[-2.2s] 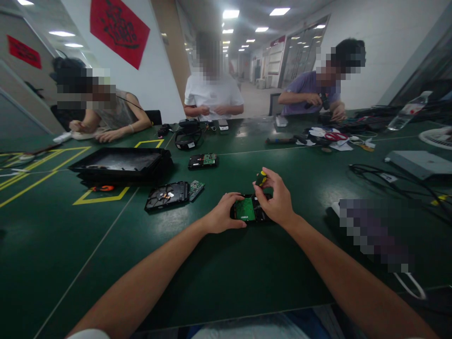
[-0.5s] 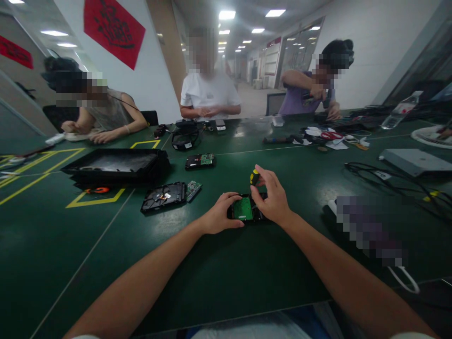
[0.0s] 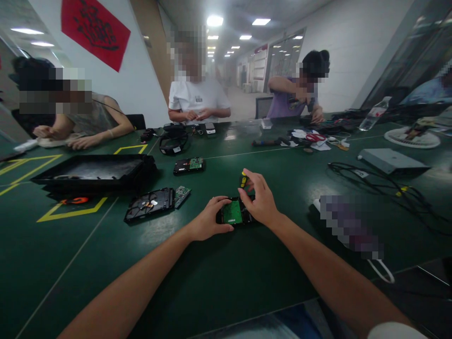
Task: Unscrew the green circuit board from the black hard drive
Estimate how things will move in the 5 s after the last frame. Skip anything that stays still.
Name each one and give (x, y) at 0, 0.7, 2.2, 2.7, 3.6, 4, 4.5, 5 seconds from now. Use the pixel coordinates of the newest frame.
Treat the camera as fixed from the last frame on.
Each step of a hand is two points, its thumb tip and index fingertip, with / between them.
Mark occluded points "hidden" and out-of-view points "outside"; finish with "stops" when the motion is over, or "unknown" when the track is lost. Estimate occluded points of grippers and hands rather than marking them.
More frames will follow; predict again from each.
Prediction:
yellow and black screwdriver: (243, 182) (243, 181) (238, 181) (233, 177) (235, 180) stops
right hand: (243, 191)/(244, 170) (244, 190)/(244, 170) (238, 173)/(237, 175) (232, 170)/(232, 174) (231, 177)/(232, 176) (227, 173)/(228, 177) (238, 174)/(236, 177) (227, 173)/(232, 179)

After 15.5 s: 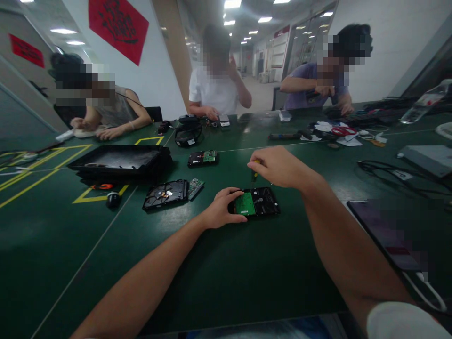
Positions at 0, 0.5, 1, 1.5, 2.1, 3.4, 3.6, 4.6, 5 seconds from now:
right hand: (250, 163)/(253, 167) (245, 164)/(250, 172) (250, 161)/(255, 166) (246, 160)/(248, 170) (248, 162)/(251, 167) (250, 162)/(244, 167) (247, 164)/(246, 167) (246, 165)/(249, 166) (245, 160)/(241, 163)

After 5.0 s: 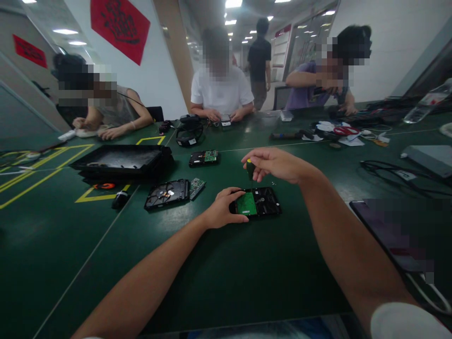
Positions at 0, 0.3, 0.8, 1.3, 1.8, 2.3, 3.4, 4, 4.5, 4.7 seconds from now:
right hand: (247, 160)/(242, 163) (249, 165)/(252, 165) (248, 159)/(246, 166) (246, 161)/(246, 167) (247, 166)/(246, 166) (248, 166)/(242, 171) (251, 162)/(245, 165) (244, 165)/(245, 170) (245, 166)/(245, 168) (246, 169)/(251, 168)

